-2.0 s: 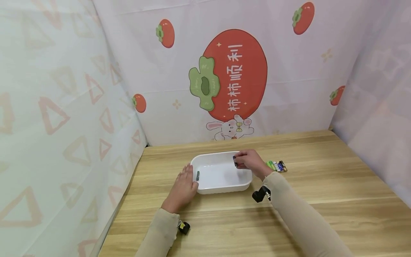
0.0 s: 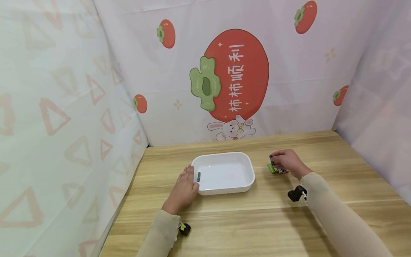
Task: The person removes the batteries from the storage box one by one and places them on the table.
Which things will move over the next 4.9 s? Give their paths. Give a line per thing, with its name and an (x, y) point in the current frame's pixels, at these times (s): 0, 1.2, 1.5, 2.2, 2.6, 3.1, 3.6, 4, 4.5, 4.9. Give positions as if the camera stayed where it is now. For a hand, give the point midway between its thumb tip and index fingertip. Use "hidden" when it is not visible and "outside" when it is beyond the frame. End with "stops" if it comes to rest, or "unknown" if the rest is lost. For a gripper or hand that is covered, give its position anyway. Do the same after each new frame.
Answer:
black battery: (272, 160) (286, 164) (288, 165) stops
right hand: (272, 158) (286, 161) (288, 162) (290, 165) (290, 165) (290, 165) (287, 161) (274, 152) (255, 150) (240, 154)

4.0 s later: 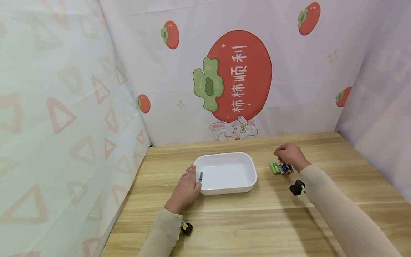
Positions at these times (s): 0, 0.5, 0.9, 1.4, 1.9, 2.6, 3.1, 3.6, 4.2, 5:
right hand: (276, 153) (257, 151) (242, 154) (225, 159) (214, 166) (208, 171) (205, 176) (202, 177) (199, 177) (198, 174)

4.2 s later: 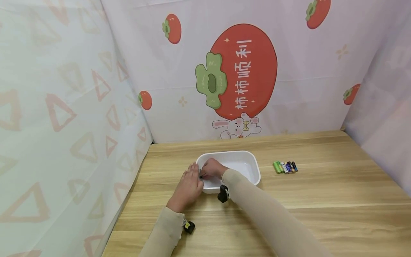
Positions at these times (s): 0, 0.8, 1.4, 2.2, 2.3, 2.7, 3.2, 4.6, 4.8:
dark green battery: (201, 174) (201, 170) (204, 169) (209, 167) (210, 167) (215, 167) (223, 166) (251, 156) (255, 156)
right hand: (201, 176) (200, 173) (202, 170) (207, 167) (209, 167) (213, 167) (222, 166) (251, 154) (254, 154)

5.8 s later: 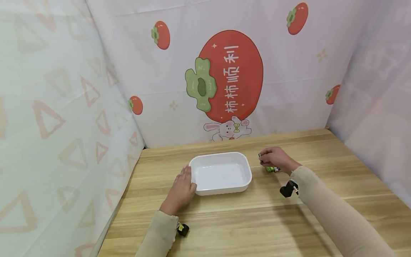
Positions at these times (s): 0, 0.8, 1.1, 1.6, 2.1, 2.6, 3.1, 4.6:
dark green battery: (261, 158) (277, 160) (281, 162) (287, 162) stops
white plastic storage box: (220, 173) (220, 173) (220, 173) (220, 173) (220, 173) (220, 173) (220, 173) (232, 172)
right hand: (260, 157) (276, 157) (281, 159) (286, 160) (288, 162) stops

